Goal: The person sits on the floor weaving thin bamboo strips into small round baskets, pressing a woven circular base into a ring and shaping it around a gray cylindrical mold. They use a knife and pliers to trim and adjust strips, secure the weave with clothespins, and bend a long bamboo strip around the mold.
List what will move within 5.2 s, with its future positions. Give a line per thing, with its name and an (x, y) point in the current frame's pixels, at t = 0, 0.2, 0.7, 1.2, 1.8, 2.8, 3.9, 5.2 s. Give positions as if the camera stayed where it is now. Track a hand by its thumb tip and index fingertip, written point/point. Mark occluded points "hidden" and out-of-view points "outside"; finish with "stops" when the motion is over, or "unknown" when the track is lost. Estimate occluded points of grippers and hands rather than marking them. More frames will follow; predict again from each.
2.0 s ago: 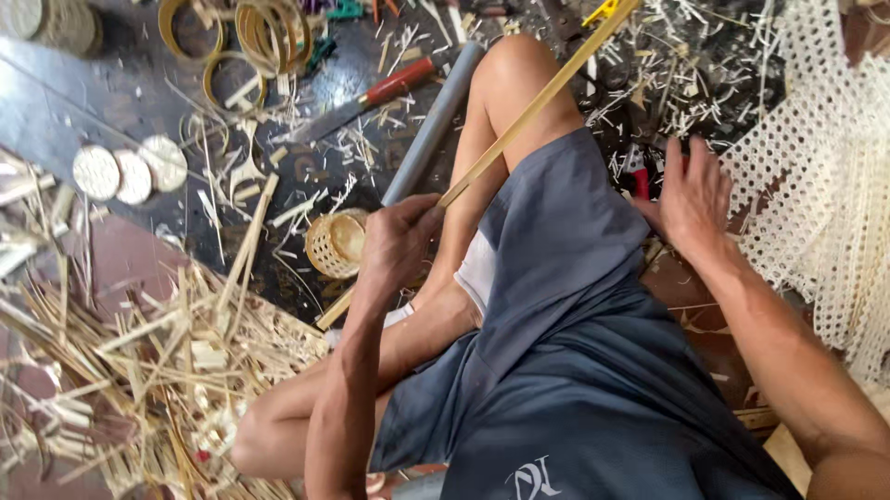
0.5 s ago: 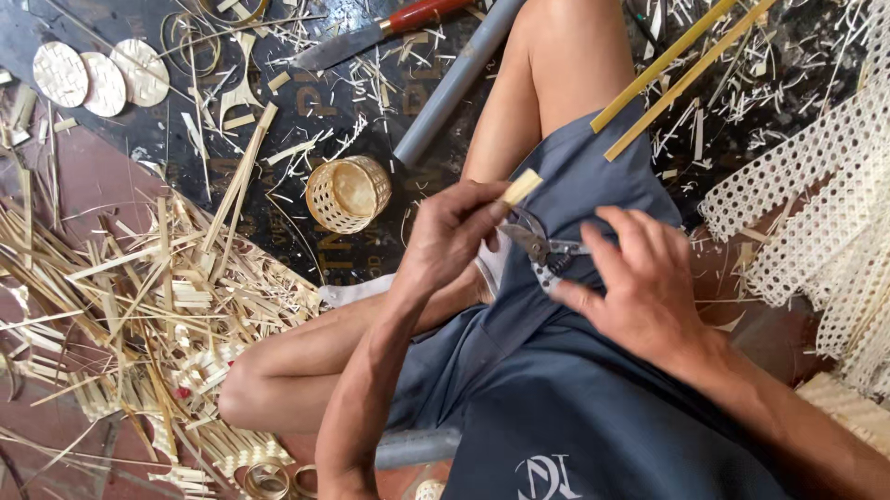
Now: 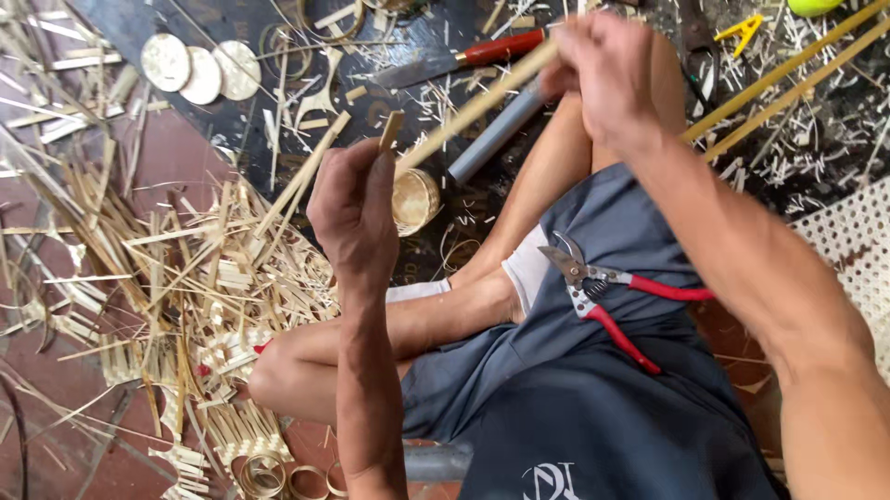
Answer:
red-handled pruning shears: (601, 289) (601, 289) (601, 289) (601, 289) (601, 289) (601, 289) (438, 149) (471, 191)
short pale bamboo strip: (476, 107) (423, 16) stops
short bamboo strip: (391, 133) (361, 157) (571, 177) (591, 205) (377, 19) (485, 99) (251, 281) (177, 287)
yellow bamboo strip: (786, 67) (786, 67) (758, 106) (822, 99) (371, 7) outside (352, 95) (209, 264)
long tan bamboo strip: (795, 92) (795, 92) (773, 121) (849, 100) (380, 6) outside (313, 87) hidden
left hand: (387, 160)/(384, 151) (373, 172)/(369, 155) (663, 135)/(652, 134) (671, 192)/(673, 179) (387, 52)/(382, 4) (566, 52)/(548, 3) (333, 160)/(310, 139) (198, 301)/(173, 286)
right hand: (565, 34)/(556, 44) outside (715, 135)/(699, 124) (729, 138)/(704, 135) (432, 106)/(405, 53) (491, 167)/(504, 150) (455, 196)/(430, 100) (487, 220)/(461, 158)

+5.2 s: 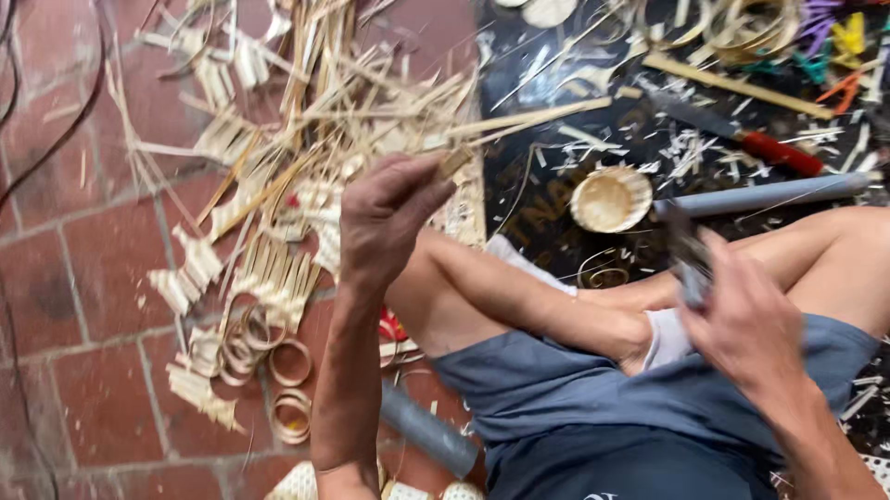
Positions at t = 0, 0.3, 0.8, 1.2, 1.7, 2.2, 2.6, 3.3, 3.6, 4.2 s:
red-handled pruning shears: (693, 267) (795, 405) (831, 428) stops
gray plastic pipe: (758, 196) (758, 196) (758, 196) (758, 196) (758, 196) (774, 214) (727, 256) (685, 214) (708, 213) (750, 300)
short bamboo strip: (452, 161) (658, 252) (662, 316) (595, 255) (803, 98) (803, 98) (803, 98) (803, 98) (803, 98) hidden
yellow bamboo strip: (456, 158) (642, 240) (714, 271) (768, 162) (889, 159) (741, 127) (720, 97) outside outside (774, 364)
left hand: (445, 184)/(440, 157) (686, 243)/(697, 218) (695, 276)/(697, 278) (601, 194)/(606, 193) (817, 138)/(827, 134) (729, 248)/(742, 220) (696, 291)/(692, 259) (667, 247)/(683, 244) (672, 243)/(697, 255) (719, 342)/(703, 307)
right hand: (676, 296)/(707, 236) (742, 410)/(806, 370) (754, 269)/(735, 275) (889, 125)/(858, 132) (831, 305)/(818, 301) outside (752, 103)/(752, 103) outside outside (773, 368)/(759, 342)

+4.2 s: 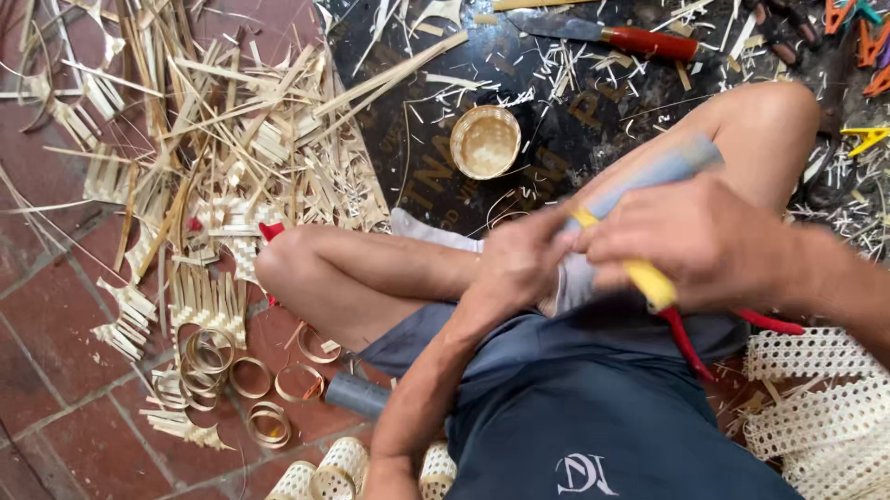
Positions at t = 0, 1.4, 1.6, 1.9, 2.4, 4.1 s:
gray plastic pipe: (612, 201) (601, 214) (629, 213) (644, 273) (575, 200) (264, 179)
yellow bamboo strip: (629, 261) (612, 224) (603, 243) (605, 315) (541, 227) (432, 245)
left hand: (595, 251)/(583, 219) (598, 249)/(592, 199) (587, 263)/(588, 229) (577, 299)/(610, 325) (524, 261)/(538, 240) (418, 262)/(417, 244)
right hand: (617, 267)/(606, 244) (633, 248)/(628, 256) (631, 248)/(638, 245) (628, 316)/(616, 250) (587, 235)/(564, 192) (794, 21)/outside

